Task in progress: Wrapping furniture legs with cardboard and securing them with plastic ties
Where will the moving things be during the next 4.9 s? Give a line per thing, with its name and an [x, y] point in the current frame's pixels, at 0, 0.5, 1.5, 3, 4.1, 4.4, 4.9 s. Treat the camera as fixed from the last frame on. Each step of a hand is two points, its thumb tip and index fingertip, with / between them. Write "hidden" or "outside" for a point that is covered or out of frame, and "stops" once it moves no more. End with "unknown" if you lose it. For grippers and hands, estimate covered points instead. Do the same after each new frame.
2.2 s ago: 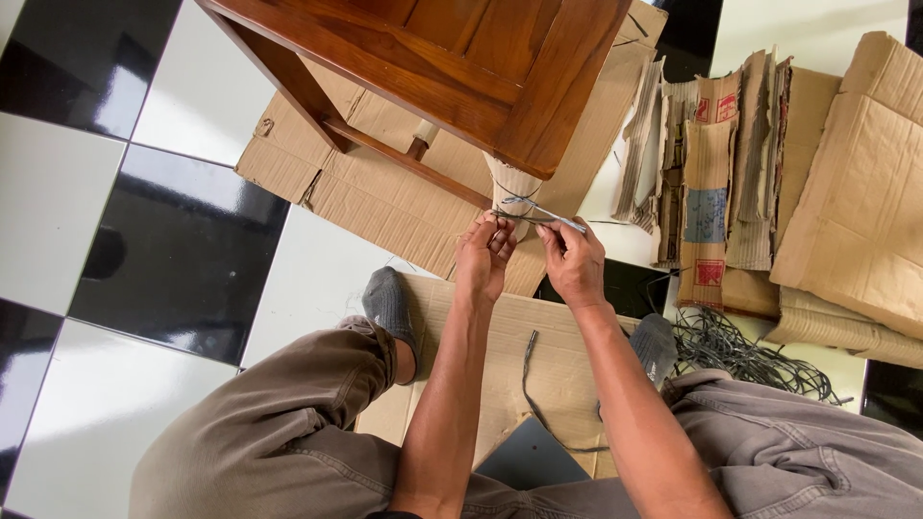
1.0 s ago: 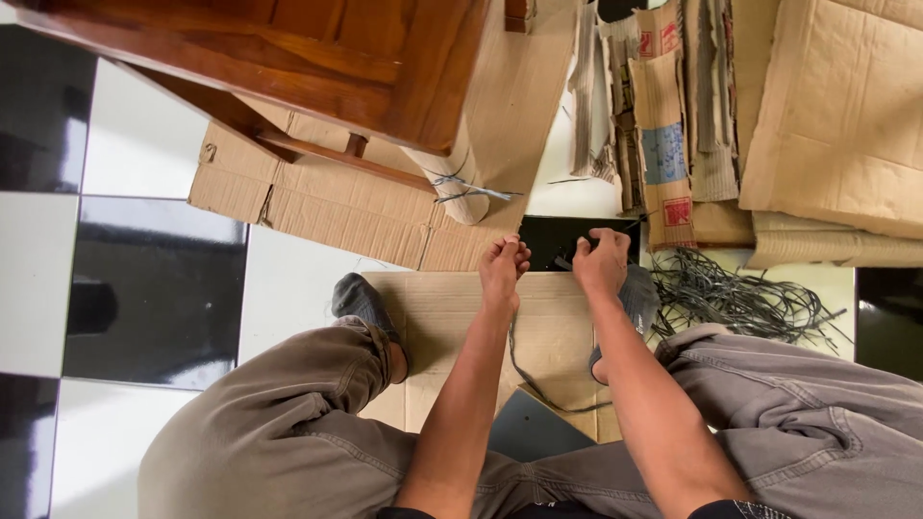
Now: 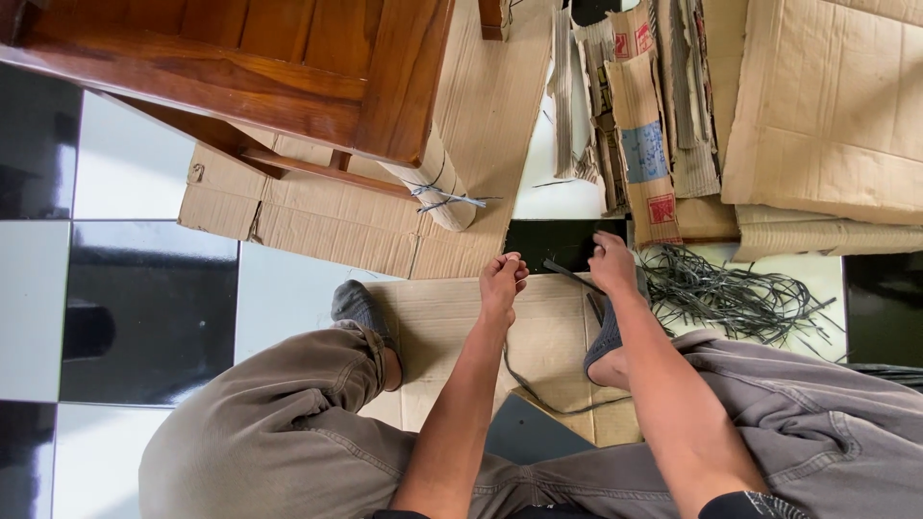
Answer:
thin dark plastic tie: hidden [534, 216] [547, 186] [469, 228] [471, 221] [471, 224] [461, 223]
left hand: [515, 259]/[518, 257] [534, 233]/[531, 226] [408, 215]/[405, 215] [456, 221]/[458, 223] [477, 223]/[474, 222] [477, 234]/[470, 225] [464, 242]/[464, 235]
right hand: [600, 247]/[597, 235] [534, 201]/[526, 195] [575, 194]/[580, 203] [496, 222]/[497, 229] [481, 236]/[485, 228] [484, 234]/[473, 221] [477, 233]/[459, 226]

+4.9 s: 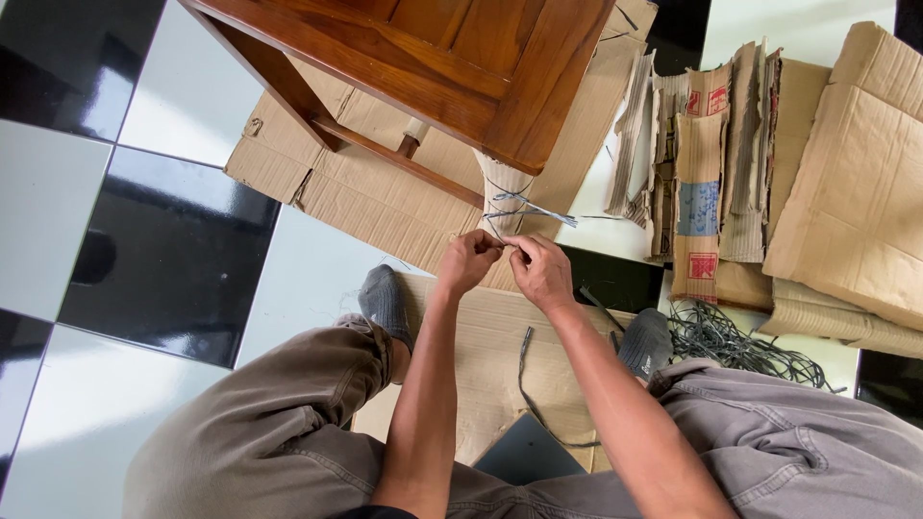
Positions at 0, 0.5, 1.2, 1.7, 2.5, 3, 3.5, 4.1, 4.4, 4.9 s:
left hand: [497, 256]/[499, 249] [497, 237]/[492, 232] [499, 237]/[497, 236] [501, 248]/[498, 241] [481, 239]/[479, 238] [495, 252]/[510, 247] [490, 237]/[496, 228] [492, 241]/[493, 233] [512, 242]/[510, 236] [517, 247]/[517, 243]
right hand: [517, 251]/[501, 241] [507, 245]/[504, 240] [510, 247]/[506, 239] [510, 248]/[507, 243] [530, 237]/[532, 238] [522, 249]/[511, 245] [530, 229]/[523, 227] [535, 236]/[534, 232] [527, 247]/[525, 246] [514, 233]/[517, 235]

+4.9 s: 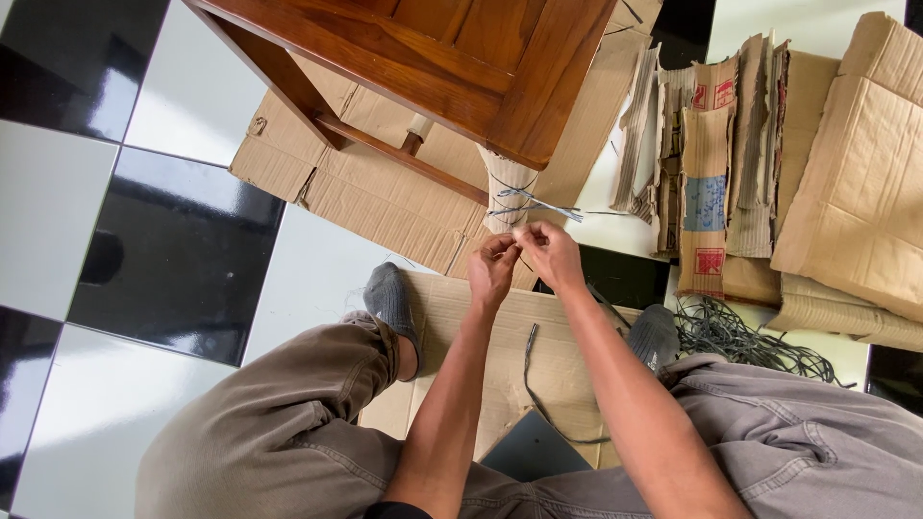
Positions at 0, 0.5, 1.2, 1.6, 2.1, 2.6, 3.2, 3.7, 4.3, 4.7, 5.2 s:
left hand: [521, 247]/[520, 242] [515, 258]/[515, 249] [493, 228]/[501, 231] [508, 230]/[505, 240] [505, 232]/[509, 236] [504, 230]/[509, 235] [508, 241]/[507, 233] [500, 232]/[501, 231] [495, 231]/[494, 227] [516, 238]/[516, 237] [511, 238]/[509, 234]
right hand: [517, 232]/[521, 234] [514, 238]/[511, 233] [518, 238]/[511, 231] [518, 238]/[512, 233] [520, 238]/[523, 229] [518, 237]/[513, 231] [515, 240]/[512, 235] [528, 236]/[528, 230] [528, 243]/[533, 237] [524, 250]/[520, 253] [520, 253]/[516, 255]

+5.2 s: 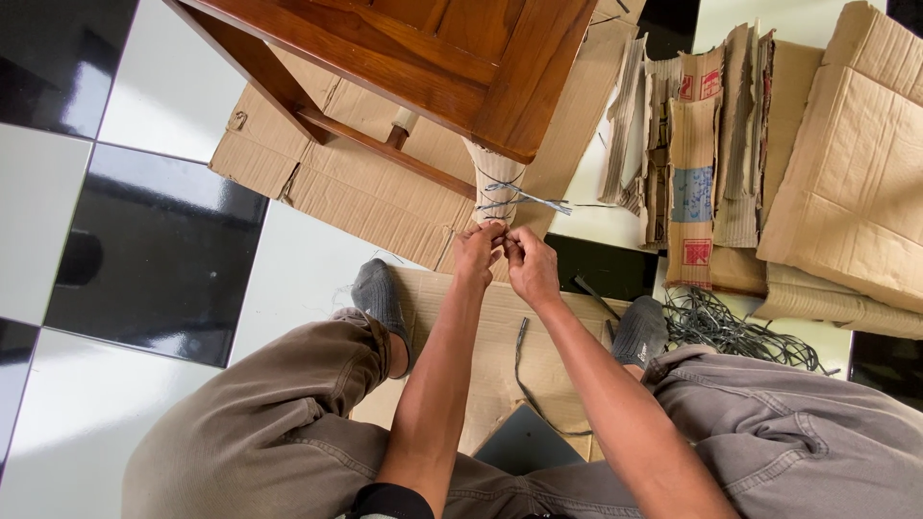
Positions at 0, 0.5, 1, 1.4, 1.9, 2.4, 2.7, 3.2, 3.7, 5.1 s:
long black plastic strip: [522, 389] [522, 389] [523, 392] [567, 342] [536, 347] [547, 361] [549, 360] [547, 354] [538, 342] [535, 337]
left hand: [501, 228]/[500, 225] [505, 247]/[505, 248] [500, 284]/[500, 285] [534, 295]/[532, 285] [525, 297]/[515, 288] [543, 299]/[542, 279] [544, 297]/[549, 282] [535, 267]/[537, 274] [520, 245]/[520, 238] [511, 256]/[515, 243]
right hand: [511, 244]/[507, 245] [526, 275]/[529, 281] [516, 338]/[523, 338] [551, 256]/[553, 265] [578, 272]/[574, 272] [655, 278]/[659, 279] [629, 287]/[625, 294] [534, 296]/[533, 304] [523, 327]/[520, 327] [527, 306]/[519, 288]

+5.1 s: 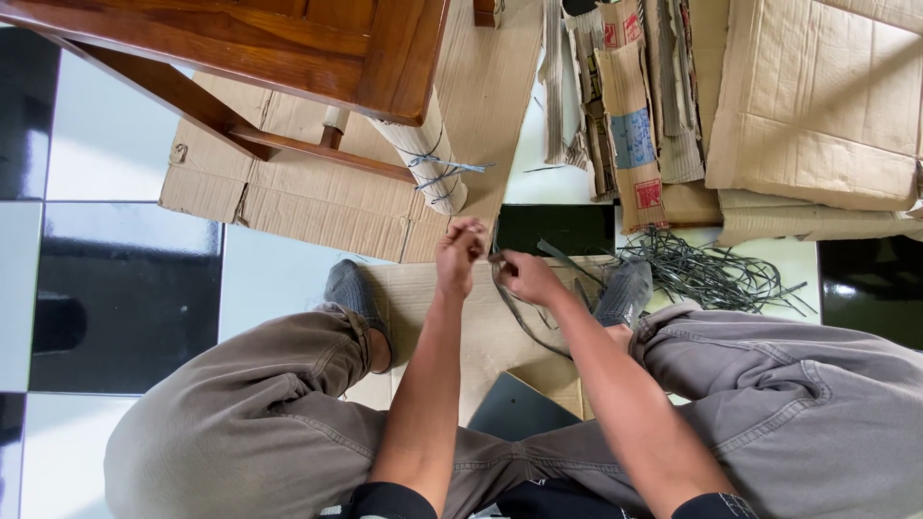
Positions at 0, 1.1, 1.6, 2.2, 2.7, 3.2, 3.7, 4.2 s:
thin black plastic strand: hidden [509, 253] [565, 256] [534, 188] [505, 237] [494, 238] [508, 173] hidden
left hand: [475, 232]/[476, 219] [450, 230]/[451, 236] [507, 302]/[495, 298] [502, 245]/[499, 255] [504, 231]/[502, 235] [493, 234]/[489, 237] [429, 195]/[426, 203] [432, 178]/[432, 167]
right hand: [501, 279]/[491, 263] [531, 259]/[531, 262] [572, 254]/[576, 249] [556, 199]/[554, 191] [512, 245]/[518, 240] [494, 251]/[495, 234] [520, 189]/[525, 196] [471, 141]/[471, 139]

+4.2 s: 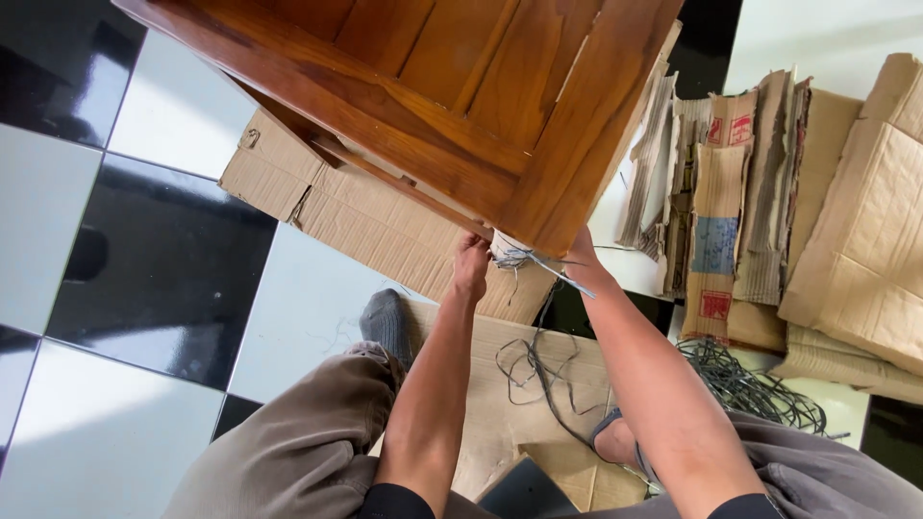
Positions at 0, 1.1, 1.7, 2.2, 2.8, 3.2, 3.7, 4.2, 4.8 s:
thin black plastic strand: hidden [516, 271] [512, 282] [516, 274] [514, 280] [512, 287] [513, 287] [511, 290] [514, 279]
left hand: [492, 234]/[495, 222] [498, 271]/[496, 276] [508, 279]/[507, 277] [493, 269]/[494, 275] [501, 287]/[502, 282] [509, 284]/[507, 283] [507, 280]/[505, 280] [510, 285]/[505, 284] [518, 292]/[517, 289]
right hand: [547, 213]/[546, 210] [535, 277]/[535, 282] [510, 304]/[513, 306] [540, 273]/[540, 271] [530, 299]/[526, 282] [518, 300]/[513, 295] [517, 302]/[514, 300] [511, 307]/[507, 305] [513, 278]/[512, 270]

